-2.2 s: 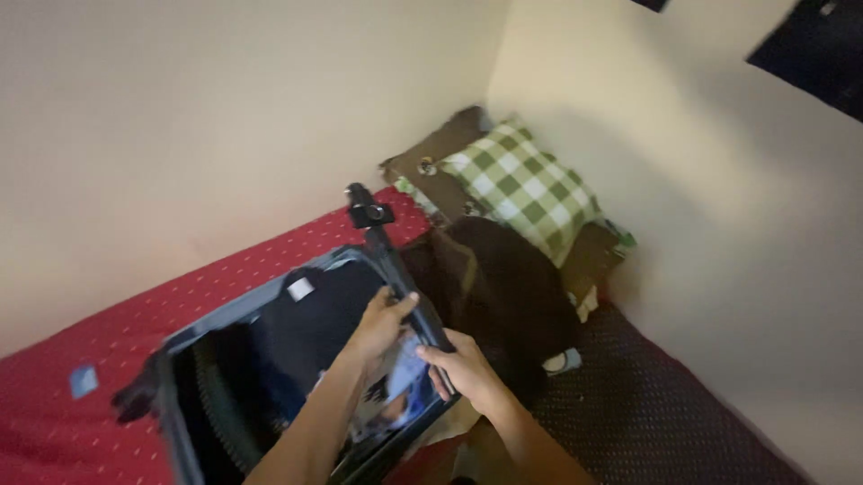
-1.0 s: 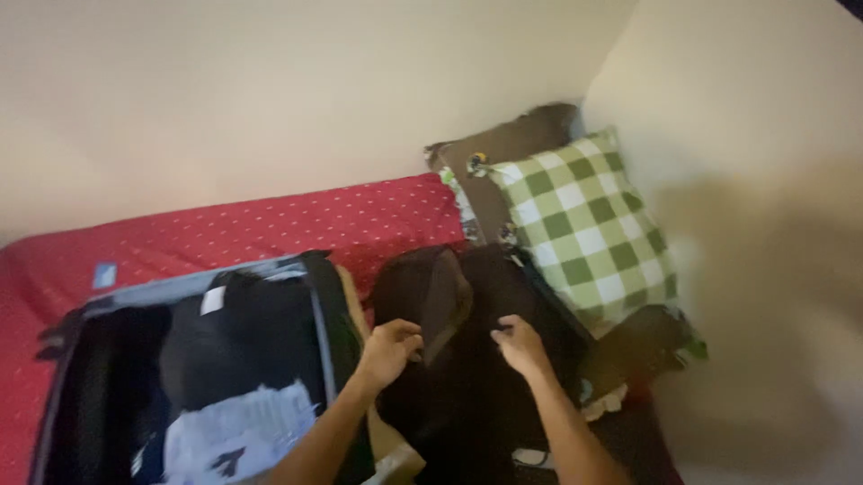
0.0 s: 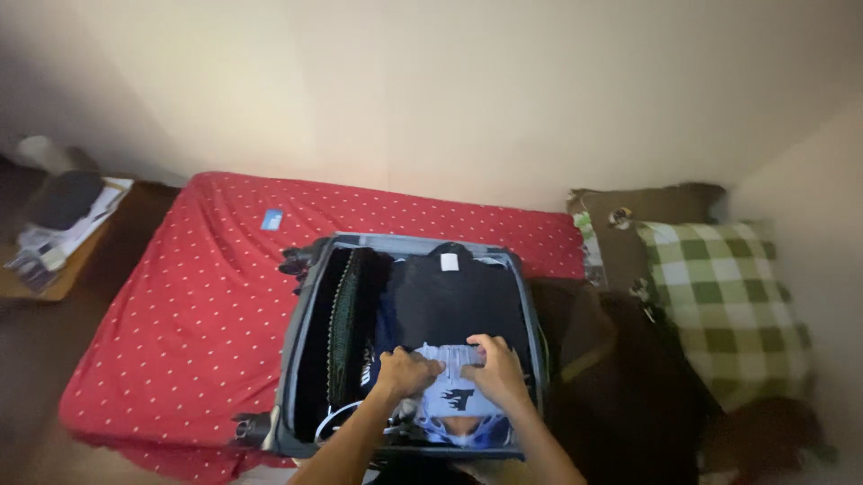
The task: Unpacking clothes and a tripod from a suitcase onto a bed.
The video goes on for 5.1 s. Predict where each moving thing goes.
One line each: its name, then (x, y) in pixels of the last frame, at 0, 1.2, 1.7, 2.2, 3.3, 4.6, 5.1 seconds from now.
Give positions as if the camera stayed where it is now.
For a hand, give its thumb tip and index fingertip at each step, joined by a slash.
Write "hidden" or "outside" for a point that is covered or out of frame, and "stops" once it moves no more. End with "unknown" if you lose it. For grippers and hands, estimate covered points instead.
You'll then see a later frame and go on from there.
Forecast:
black T-shirt with light blue graphic: (456, 337) (456, 301) (458, 294) (474, 271) (442, 333) (451, 331) (584, 312)
left hand: (441, 371)/(427, 378) (416, 344)/(411, 342) (428, 332)/(430, 346) (460, 284)/(481, 300) (370, 312)/(406, 321) (414, 340)/(421, 354) (535, 297)/(547, 306)
right hand: (461, 373)/(471, 341) (496, 332)/(481, 309) (498, 316)/(489, 295) (523, 287)/(508, 256) (504, 348)/(521, 327) (500, 335)/(509, 296) (658, 329)/(651, 301)

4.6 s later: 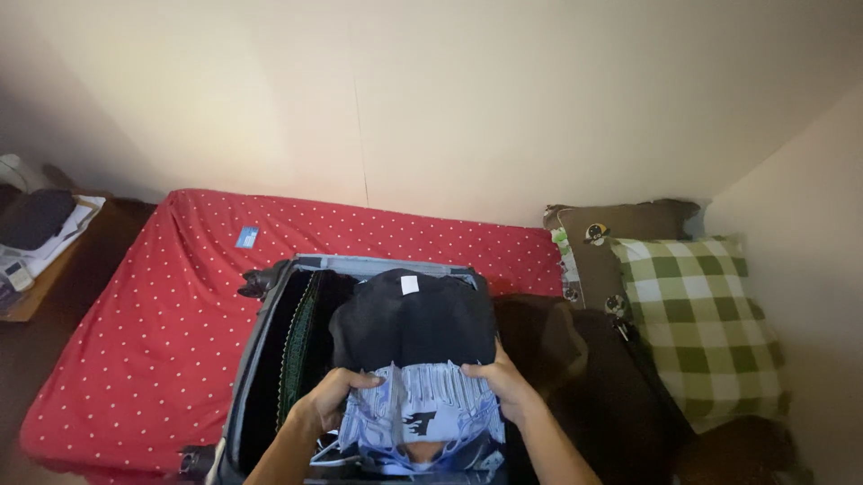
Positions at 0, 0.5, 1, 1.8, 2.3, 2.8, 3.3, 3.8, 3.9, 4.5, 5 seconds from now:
black T-shirt with light blue graphic: (415, 366) (532, 344) (607, 398) (560, 450) stops
black garment with small logo and red tag: (371, 430) (371, 430) (371, 430) (371, 430) (434, 337) (445, 333) (644, 398) (720, 415) (696, 412) (601, 406) (601, 406)
black Nike Moving Co. T-shirt: (425, 438) (425, 438) (425, 438) (425, 438) (425, 438) (425, 438) (425, 438) (425, 438) (425, 438) (425, 438) (412, 367)
left hand: (375, 379)/(384, 391) (496, 334)/(510, 342) (603, 377)/(615, 387) (391, 377)/(365, 363) (385, 367)/(367, 376) (371, 338)/(397, 359) (543, 365)/(556, 366) (632, 398)/(626, 389) (616, 400)/(577, 376) (402, 382)/(396, 369) (381, 400)/(370, 391)
right hand: (463, 372)/(474, 328) (621, 363)/(615, 332) (713, 408)/(707, 380) (506, 367)/(496, 366) (459, 362)/(463, 366) (475, 328)/(476, 306) (641, 400)/(659, 399) (721, 446)/(728, 437) (713, 445)/(713, 433) (538, 375)/(531, 372) (440, 381)/(443, 372)

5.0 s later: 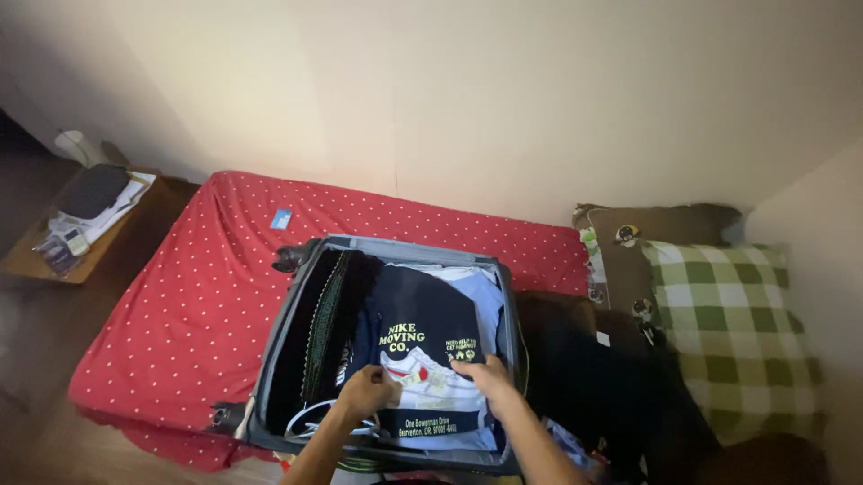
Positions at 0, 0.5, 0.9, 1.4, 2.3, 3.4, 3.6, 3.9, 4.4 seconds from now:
black Nike Moving Co. T-shirt: (425, 350) (417, 341) (467, 326) (657, 381) (601, 406) stops
light blue T-shirt with white edges: (483, 307) (483, 307) (483, 307) (483, 307) (483, 307) (433, 353) (438, 351) (439, 334) (448, 304)
left hand: (393, 380)/(383, 372) (377, 347)/(370, 371) (408, 304)/(439, 304) (586, 353)/(592, 341) (547, 378)/(543, 365) (408, 375)/(399, 383) (408, 385)/(398, 391) (454, 433)/(444, 348) (430, 331)/(428, 320)
right hand: (452, 366)/(455, 360) (424, 344)/(422, 320) (512, 296)/(505, 273) (706, 389)/(685, 384) (651, 452)/(648, 444) (464, 393)/(475, 384) (473, 385)/(480, 372) (471, 351)/(487, 333) (503, 309)/(493, 314)

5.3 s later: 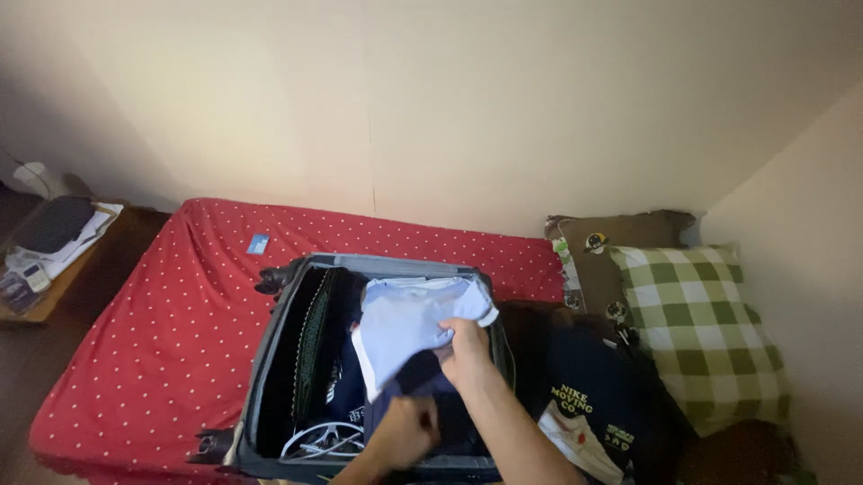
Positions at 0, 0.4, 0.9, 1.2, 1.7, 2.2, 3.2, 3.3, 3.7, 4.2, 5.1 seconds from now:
light blue T-shirt with white edges: (415, 321) (450, 342) (650, 368) (681, 435) (634, 398) (628, 403) (618, 402) stops
navy-purple folded shirt: (438, 404) (438, 404) (438, 404) (438, 404) (438, 404) (438, 404) (470, 357) (467, 359) (456, 360) (449, 337) (426, 353)
left hand: (428, 427)/(427, 423) (374, 295)/(414, 297) (593, 312)/(609, 322) (631, 400)/(639, 396) (575, 408)/(563, 383) (559, 422)/(553, 404) (422, 407)/(396, 374) (419, 399)/(383, 376) (395, 368)/(389, 382) (401, 358)/(402, 359) (375, 331)/(385, 341)
right hand: (444, 320)/(444, 308) (498, 343)/(482, 324) (705, 406)/(686, 382) (721, 451)/(715, 437) (641, 450)/(627, 451) (605, 445)/(588, 453) (457, 375)/(469, 371) (454, 376)/(473, 363) (430, 360)/(443, 335) (415, 365)/(427, 339) (429, 371)/(427, 350)

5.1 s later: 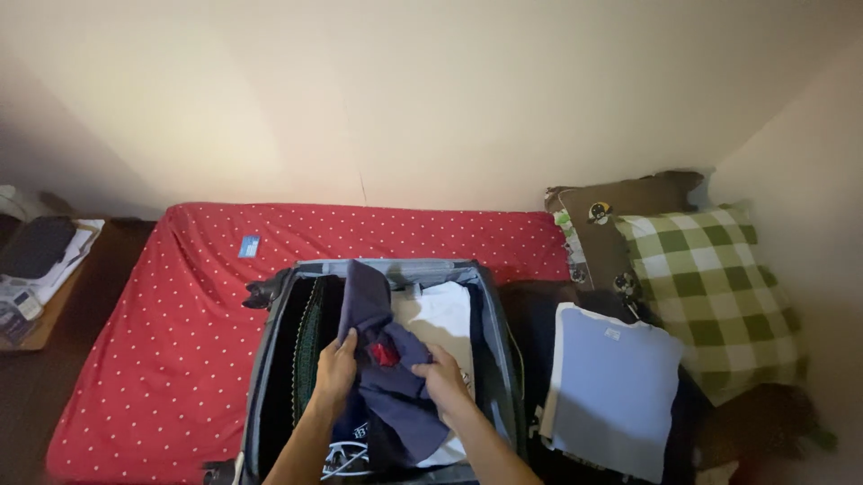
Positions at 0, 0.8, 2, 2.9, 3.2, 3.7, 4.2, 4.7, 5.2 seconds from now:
navy-purple folded shirt: (387, 364) (448, 346) (607, 399) (562, 355) stops
white T-shirt with black script: (438, 337) (438, 337) (438, 337) (438, 337) (428, 373) (397, 351) (508, 346) (688, 410) (641, 404)
left hand: (352, 332)/(365, 340) (393, 318)/(406, 332) (579, 410)/(544, 371) (426, 446)/(424, 401) (455, 482)/(439, 401) (415, 399)/(417, 372) (446, 316)/(480, 324) (626, 382)/(630, 362) (578, 423)/(567, 407)
right hand: (409, 370)/(408, 347) (479, 343)/(469, 323) (668, 430)/(678, 416) (453, 413)/(459, 416) (447, 397)/(443, 391) (424, 363)/(411, 349) (571, 342)/(546, 309) (749, 426)/(738, 415) (706, 477)/(707, 459)

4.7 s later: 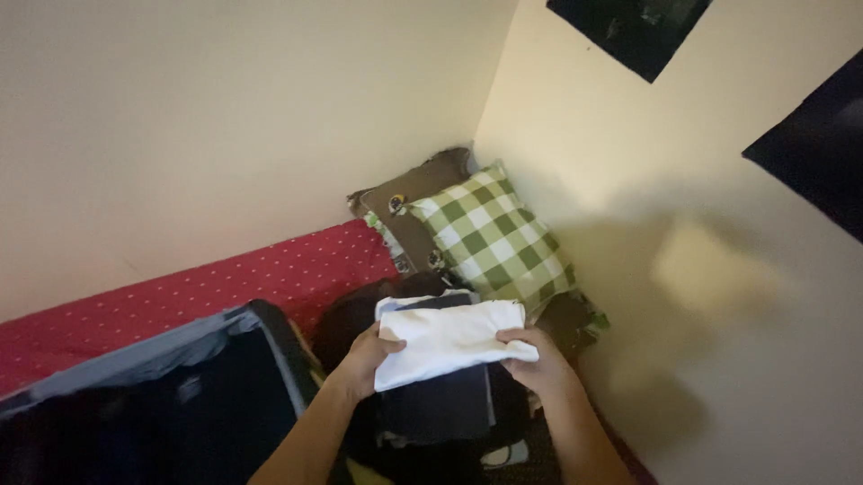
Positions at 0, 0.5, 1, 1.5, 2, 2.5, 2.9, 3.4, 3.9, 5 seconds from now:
black URBAN T-shirt: (216, 424) (216, 424) (216, 424) (216, 424) (200, 417) (194, 413) (184, 418) (178, 424) (166, 374) (454, 285)
left hand: (405, 341)/(410, 321) (403, 393)/(396, 383) (269, 425)/(266, 417) outside/(199, 460) outside/(232, 419) (224, 449)/(223, 466) (236, 452)/(234, 466) (169, 468)/(180, 481) (121, 371)/(174, 357) (409, 316)/(383, 310)
right hand: (504, 329)/(499, 324) (503, 382)/(504, 367) (360, 371)/(352, 361) (292, 445)/(323, 421) (260, 410)/(265, 411) (255, 405)/(288, 398) (219, 410)/(273, 387) (216, 411)/(201, 377) (274, 318)/(259, 294) (496, 325)/(501, 312)

